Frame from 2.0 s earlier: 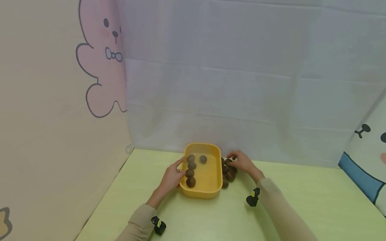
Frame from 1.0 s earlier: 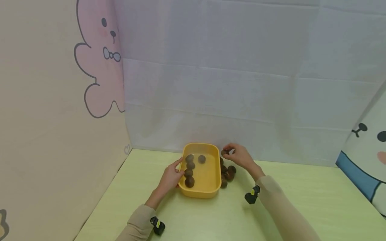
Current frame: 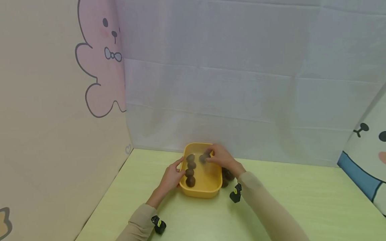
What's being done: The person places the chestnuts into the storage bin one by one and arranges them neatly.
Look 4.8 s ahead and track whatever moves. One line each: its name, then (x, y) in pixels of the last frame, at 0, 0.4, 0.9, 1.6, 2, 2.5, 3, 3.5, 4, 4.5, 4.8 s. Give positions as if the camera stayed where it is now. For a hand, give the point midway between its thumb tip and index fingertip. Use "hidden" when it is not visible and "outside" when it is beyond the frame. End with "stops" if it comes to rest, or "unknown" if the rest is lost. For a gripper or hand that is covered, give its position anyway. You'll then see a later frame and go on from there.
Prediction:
brown chestnut: (206, 155) (204, 158) (202, 167) (202, 167) (202, 167) (202, 167) (202, 167) (202, 167) (202, 167) hidden hidden
brown chestnut: (230, 176) (230, 176) (230, 176) (230, 176) (230, 176) (231, 175) (232, 168) (224, 161) (211, 162) (203, 166) (201, 169)
right hand: (204, 158) (201, 163) (203, 157) (224, 161) (228, 168) (228, 176) (228, 170) (220, 162) (207, 165) (199, 172) (199, 174)

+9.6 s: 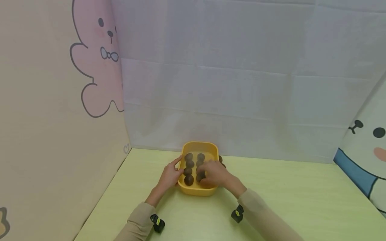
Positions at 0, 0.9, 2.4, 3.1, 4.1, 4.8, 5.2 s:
brown chestnut: (201, 176) (196, 183) stops
brown chestnut: (222, 181) (222, 181) (224, 166) (212, 153) (209, 157) stops
right hand: (198, 179) (216, 170) (222, 168) (210, 155) (208, 158) (212, 151) (217, 152)

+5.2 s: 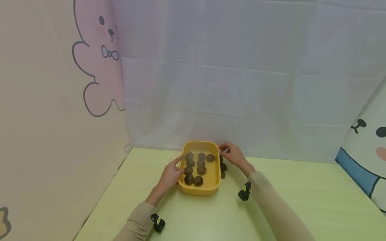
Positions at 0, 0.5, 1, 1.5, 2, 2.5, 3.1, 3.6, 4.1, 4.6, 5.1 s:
brown chestnut: (221, 159) (223, 159) (225, 159) (225, 151) (218, 153) (211, 157) (210, 162) stops
right hand: (219, 151) (219, 156) (223, 158) (224, 151) (216, 153) (210, 157) (209, 161) (212, 155) (221, 157) (223, 165) (223, 166)

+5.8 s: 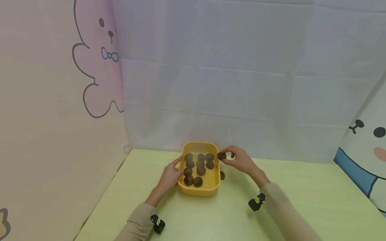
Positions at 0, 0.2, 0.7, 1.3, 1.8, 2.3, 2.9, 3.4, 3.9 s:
brown chestnut: (222, 156) (218, 158) (211, 164) (210, 170) stops
brown chestnut: (222, 175) (222, 175) (222, 175) (222, 175) (222, 175) (222, 175) (223, 176) (226, 169) (215, 168)
right hand: (220, 157) (216, 159) (210, 165) (208, 171) (211, 162) (221, 167) (219, 176) (224, 170) (213, 169)

